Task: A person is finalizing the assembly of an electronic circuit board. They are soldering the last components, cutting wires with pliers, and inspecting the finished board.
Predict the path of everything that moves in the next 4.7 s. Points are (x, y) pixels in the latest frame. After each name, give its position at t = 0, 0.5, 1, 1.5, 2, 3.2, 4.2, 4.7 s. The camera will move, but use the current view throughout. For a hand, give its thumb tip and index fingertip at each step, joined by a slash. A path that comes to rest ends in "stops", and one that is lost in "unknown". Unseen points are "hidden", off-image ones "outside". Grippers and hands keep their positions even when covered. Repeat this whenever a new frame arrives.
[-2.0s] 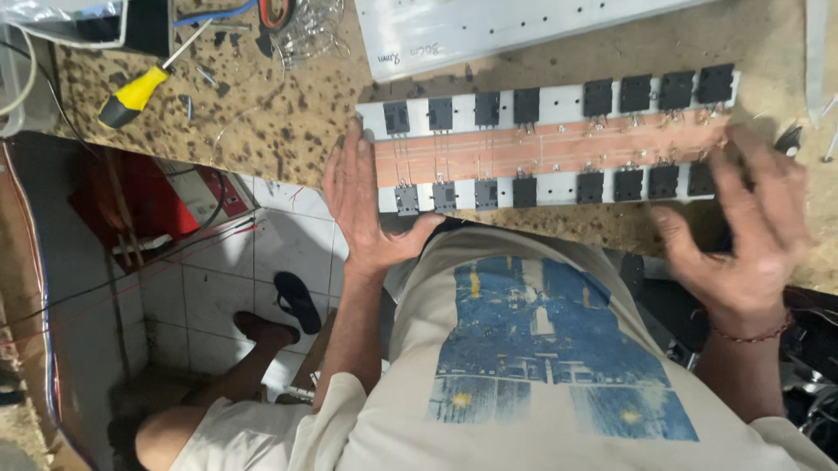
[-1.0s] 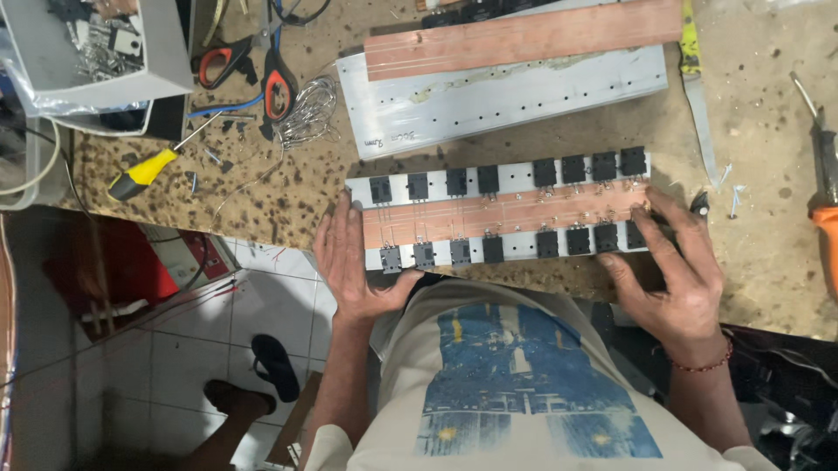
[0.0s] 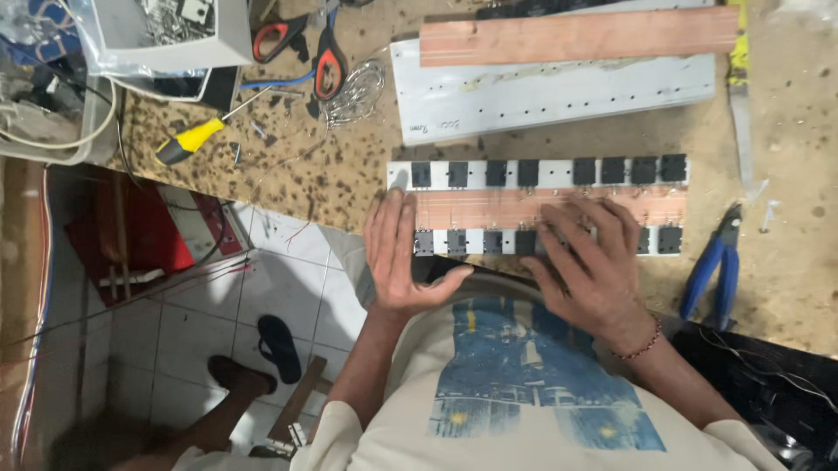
left hand: (479, 271)/(413, 207) (498, 263)/(429, 216) (497, 256)/(426, 212) (494, 259)/(425, 214) (492, 259)/(426, 214) (463, 252)/(410, 221) (431, 249)/(400, 226) (427, 250)/(402, 229)
right hand: (518, 255)/(531, 225) (517, 256)/(529, 233) (516, 253)/(526, 233) (515, 254)/(524, 230) (515, 253)/(523, 232) (473, 252)/(470, 242) stops

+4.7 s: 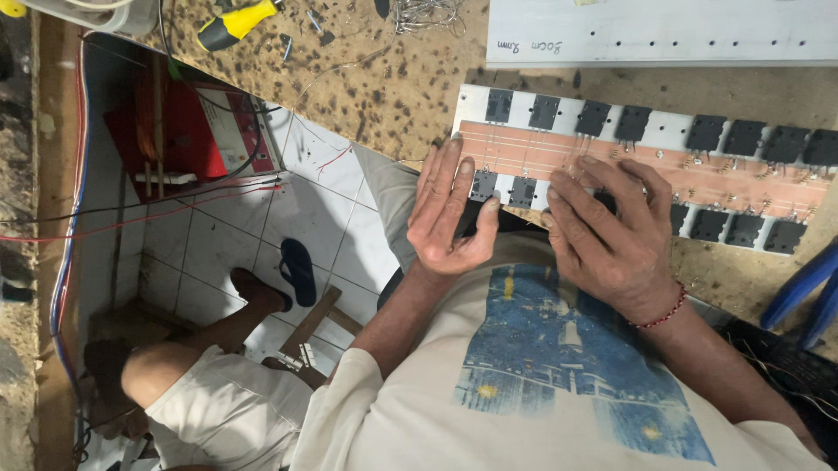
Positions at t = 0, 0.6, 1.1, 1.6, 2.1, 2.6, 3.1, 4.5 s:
left hand: (492, 196)/(470, 166) (504, 212)/(464, 164) (534, 216)/(525, 184) (528, 210)/(524, 179) (518, 214)/(499, 177) (478, 203)/(457, 150) (481, 203)/(466, 153) (487, 206)/(470, 146)
right hand: (548, 210)/(548, 198) (571, 223)/(586, 205) (622, 240)/(646, 225) (562, 202)/(584, 192) (583, 220)/(607, 209) (773, 231)/(823, 200) (756, 230)/(824, 190) (751, 232)/(823, 185)

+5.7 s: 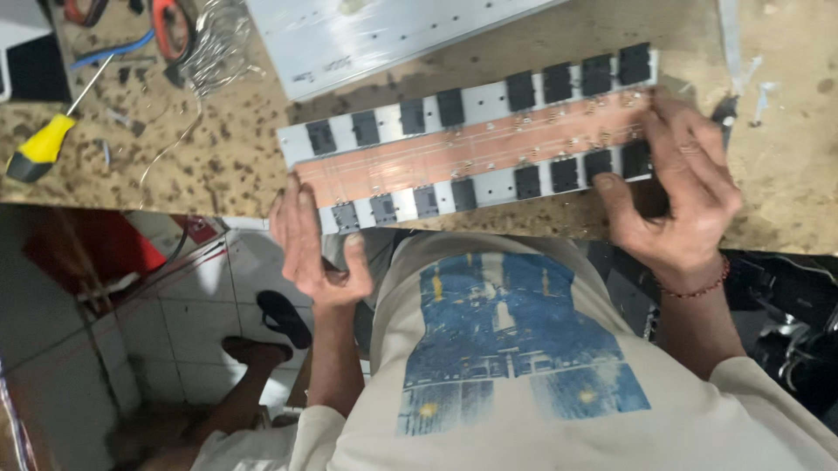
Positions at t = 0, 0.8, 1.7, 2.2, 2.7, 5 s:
left hand: (354, 233)/(305, 194) (358, 230)/(309, 186) (351, 232)/(307, 189) (345, 240)/(302, 199) (342, 240)/(301, 199) (462, 231)/(443, 216)
right hand: (607, 168)/(644, 113) (629, 160)/(647, 117) (621, 170)/(640, 120) unknown

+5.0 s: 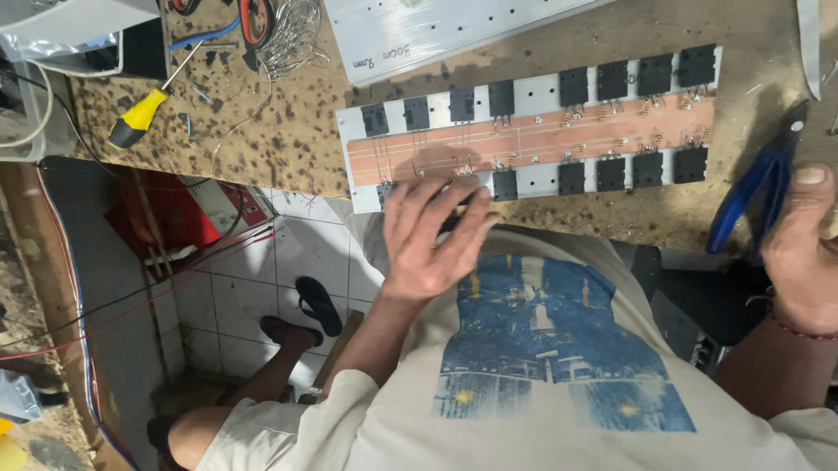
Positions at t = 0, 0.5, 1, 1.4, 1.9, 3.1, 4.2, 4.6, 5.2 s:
left hand: (499, 214)/(481, 196) (507, 192)/(507, 197) (504, 191)/(508, 193) (500, 196)/(508, 191) (505, 195)/(510, 192) (496, 205)/(487, 199) (495, 187)/(482, 154) (498, 177)/(481, 163) (491, 165)/(483, 159)

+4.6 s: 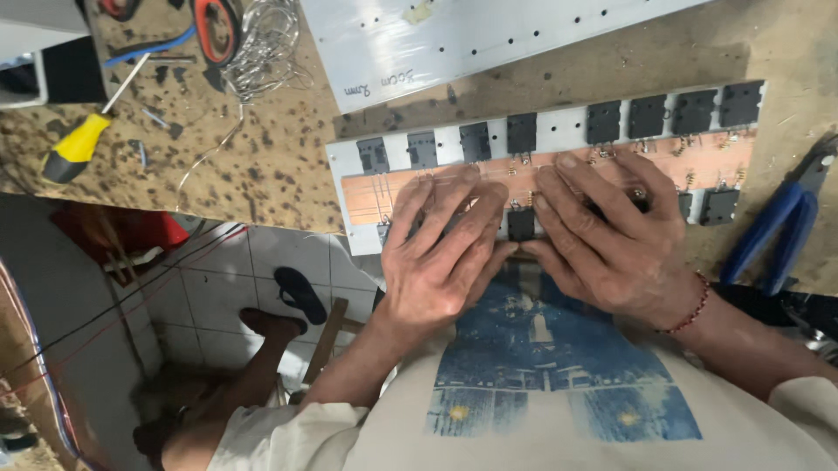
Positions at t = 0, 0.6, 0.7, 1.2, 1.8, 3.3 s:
left hand: (521, 236)/(500, 218) (515, 228)/(502, 214) (515, 229)/(501, 219) (516, 230)/(502, 223) (520, 232)/(505, 217) (352, 265)/(316, 240)
right hand: (524, 243)/(529, 194) (522, 238)/(525, 188) (522, 236)/(525, 190) (529, 238)/(532, 196) (524, 240)/(526, 188) (743, 204)/(785, 134)

